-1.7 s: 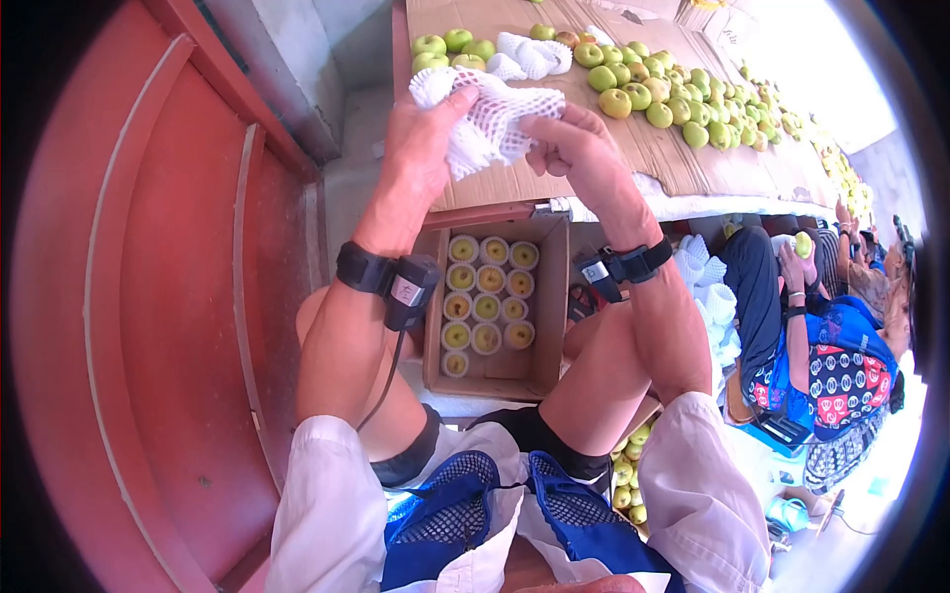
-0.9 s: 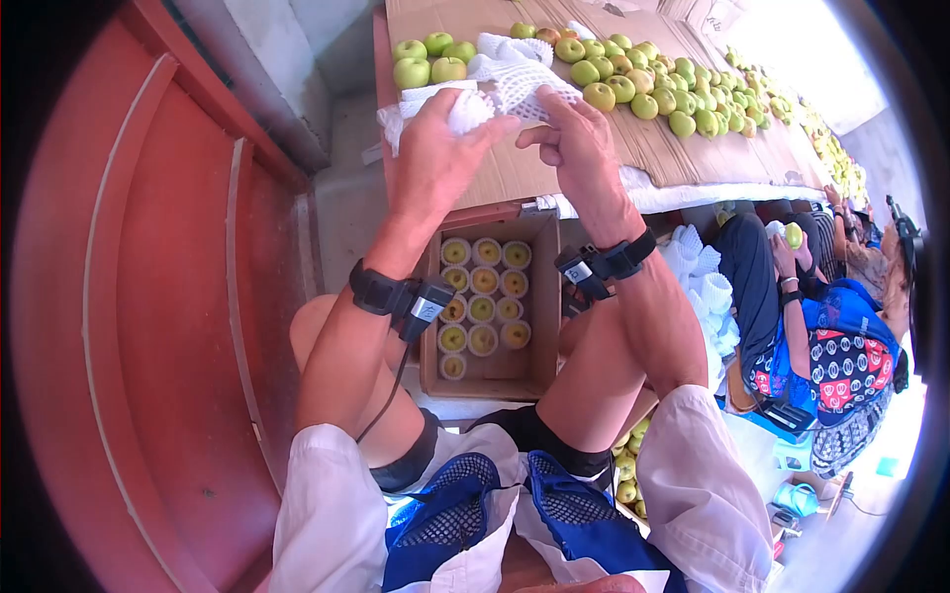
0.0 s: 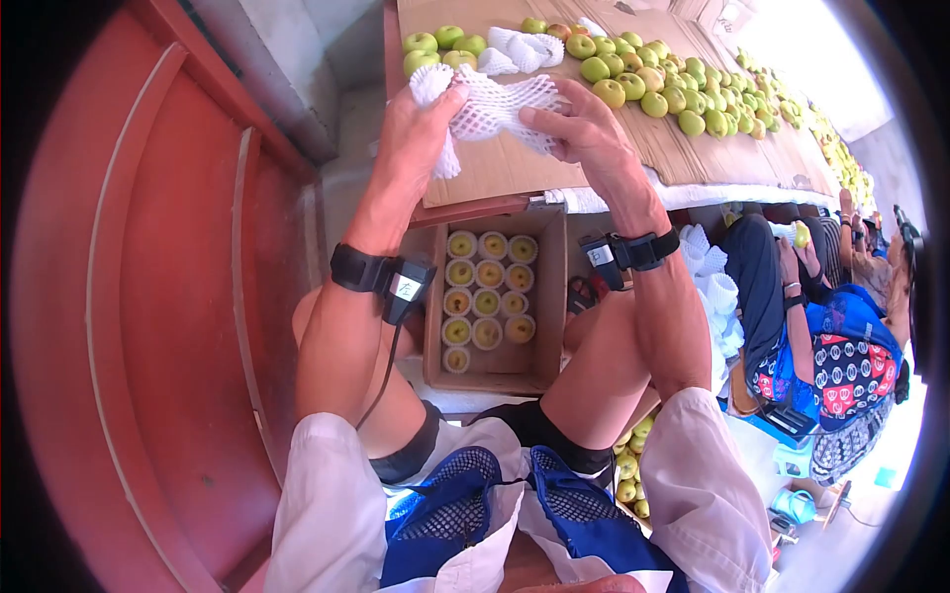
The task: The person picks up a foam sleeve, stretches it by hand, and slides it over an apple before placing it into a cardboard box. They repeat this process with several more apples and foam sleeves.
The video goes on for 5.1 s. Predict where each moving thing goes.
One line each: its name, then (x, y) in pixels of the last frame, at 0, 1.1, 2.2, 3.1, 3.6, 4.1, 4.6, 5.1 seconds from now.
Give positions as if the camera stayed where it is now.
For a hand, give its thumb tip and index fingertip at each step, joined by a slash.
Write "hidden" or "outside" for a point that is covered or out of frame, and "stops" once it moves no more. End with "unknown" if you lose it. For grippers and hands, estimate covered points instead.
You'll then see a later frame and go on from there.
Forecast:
bundle of white foam sleeves: (439, 116) (444, 129) (461, 128) (470, 137) (476, 128) (473, 137) (451, 140) (399, 131)
left hand: (465, 86)/(471, 80) (484, 102)/(481, 82) (491, 105)/(492, 92) (489, 92)/(494, 83) (491, 99)/(493, 87) (502, 113)/(497, 104) (446, 67)/(449, 109) (377, 48)/(372, 90)
right hand: (529, 109)/(534, 96) (509, 107)/(495, 98) (507, 136)/(519, 91) (507, 144)/(498, 106) (476, 163)/(496, 118) (474, 185)/(479, 158) (455, 172)/(454, 164) (454, 179)/(445, 142)

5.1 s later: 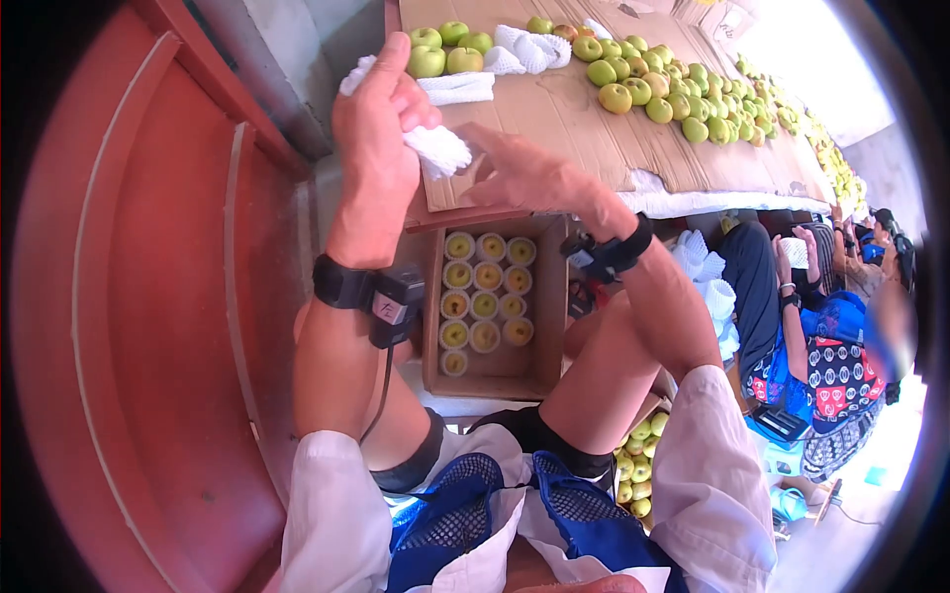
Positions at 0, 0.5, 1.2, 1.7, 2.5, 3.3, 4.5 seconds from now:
bundle of white foam sleeves: (419, 133) (409, 125) (423, 127) (448, 138) (456, 125) (514, 134) (476, 155)
white foam net sleeve: (503, 61) (501, 60) (524, 61) (509, 64) (533, 102) (569, 125) (533, 109)
left hand: (398, 41)/(390, 87) (389, 41)/(380, 76) (436, 58)/(429, 73) (480, 78)/(469, 76) (495, 104)/(484, 95) (524, 138)/(540, 116) (483, 96)/(471, 89)
right hand: (467, 184)/(457, 145) (529, 75)/(518, 60) (548, 71)/(545, 67) (546, 85)/(536, 80) (576, 91)/(565, 78) (571, 97)/(552, 97) (566, 122)/(581, 66)

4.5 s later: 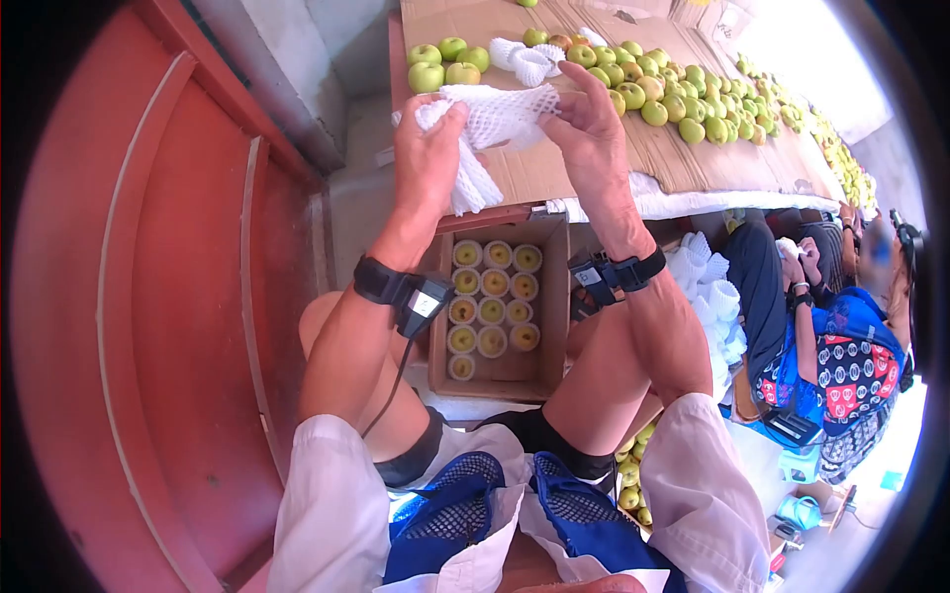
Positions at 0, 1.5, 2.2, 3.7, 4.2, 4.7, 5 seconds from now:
bundle of white foam sleeves: (463, 160) (455, 164) (456, 166) (494, 163) hidden hidden hidden
white foam net sleeve: (508, 114) (512, 134) (496, 132) hidden hidden hidden hidden
left hand: (465, 106)/(457, 100) (483, 110)/(469, 100) (468, 108)/(466, 97) (491, 104)/(495, 96) unknown
right hand: (544, 125)/(556, 72) (519, 126)/(509, 117) (489, 154)/(502, 123) (487, 169)/(484, 140) unknown

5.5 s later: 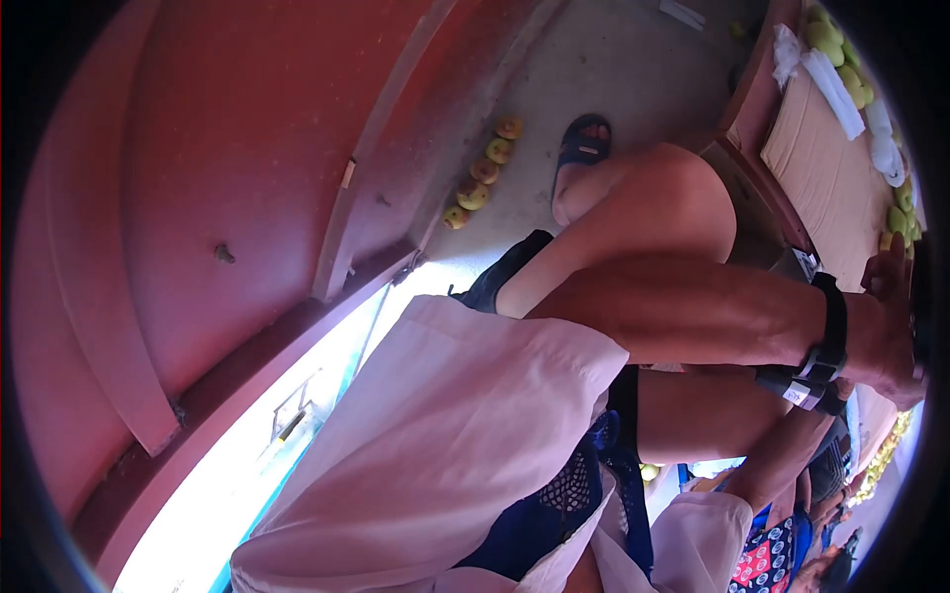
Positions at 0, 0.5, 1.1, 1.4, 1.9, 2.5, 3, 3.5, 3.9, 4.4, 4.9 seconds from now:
bundle of white foam sleeves: hidden hidden hidden hidden hidden hidden hidden hidden (905, 233) (904, 210) hidden
right hand: (838, 233)/(847, 215) (856, 215)/(868, 205) (892, 223)/(893, 210) (872, 224)/(889, 199) (895, 198)/(893, 191) (892, 183)/(895, 177) unknown

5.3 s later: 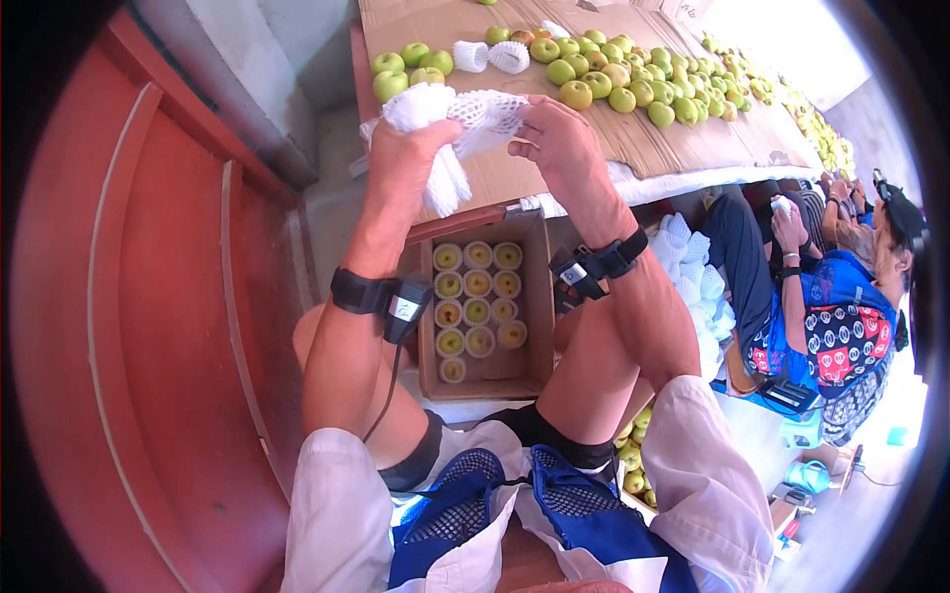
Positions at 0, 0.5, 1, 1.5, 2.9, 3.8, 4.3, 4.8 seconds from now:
bundle of white foam sleeves: (433, 148) (436, 154) (453, 138) (430, 148) (448, 143) (447, 162) (452, 155) (458, 170)
white foam net sleeve: (487, 119) (507, 124) (520, 135) (479, 145) (491, 117) (488, 131) hidden hidden
left hand: (454, 125)/(451, 101) (454, 117)/(450, 98) (492, 133)/(472, 110) (453, 131)/(442, 110) (472, 125)/(452, 104) (464, 122)/(461, 98) (476, 125)/(447, 86) (471, 140)/(459, 106)
right hand: (529, 108)/(513, 105) (549, 105)/(530, 100) (546, 101)/(540, 93) (491, 157)/(482, 111) (491, 137)/(504, 115) (490, 148)/(486, 118) (450, 184)/(447, 134) (461, 218)/(450, 200)

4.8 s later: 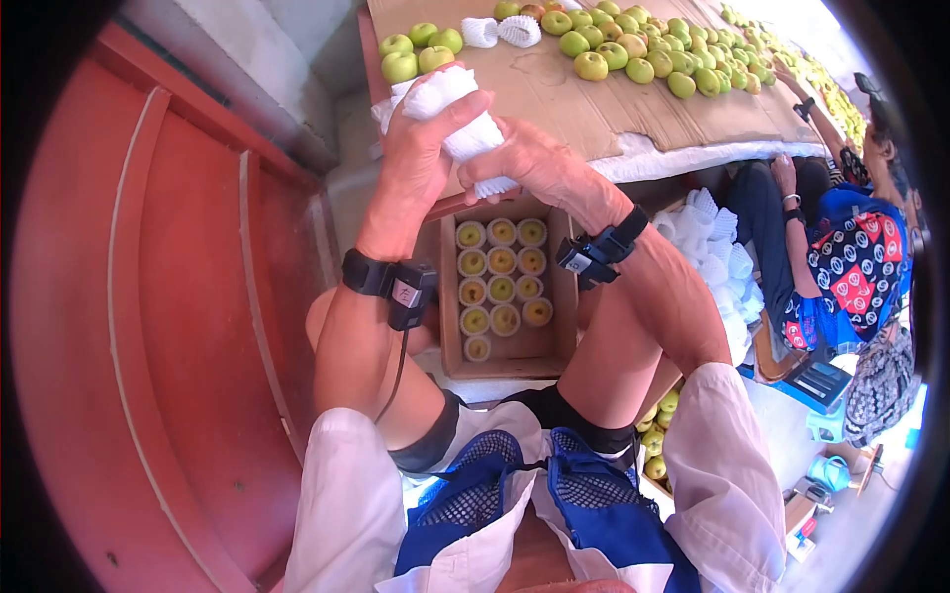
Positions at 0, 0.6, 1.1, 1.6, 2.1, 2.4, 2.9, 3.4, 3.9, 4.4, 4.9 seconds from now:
bundle of white foam sleeves: (466, 130) (461, 119) (470, 111) (511, 99) (527, 155) (527, 150) (543, 149) (582, 173) (611, 249) (653, 412) (677, 445)
left hand: (476, 99)/(465, 70) (474, 93)/(456, 68) (486, 83)/(456, 60) (495, 82)/(479, 40) (539, 185)/(513, 129) (538, 173)/(520, 128) (571, 178)/(564, 149) (578, 207)/(572, 169) (569, 246)/(597, 214) (662, 349)/(721, 325) (696, 398)/(716, 368)
right hand: (471, 178)/(460, 162) (462, 170)/(458, 147) (467, 173)/(458, 154) (559, 109)/(548, 92) (553, 144)/(547, 134) (549, 135)/(541, 123) (563, 127)/(556, 112) (608, 159)/(607, 144) (614, 287)/(619, 258) (617, 460)/(630, 467) (702, 450)/(678, 501)

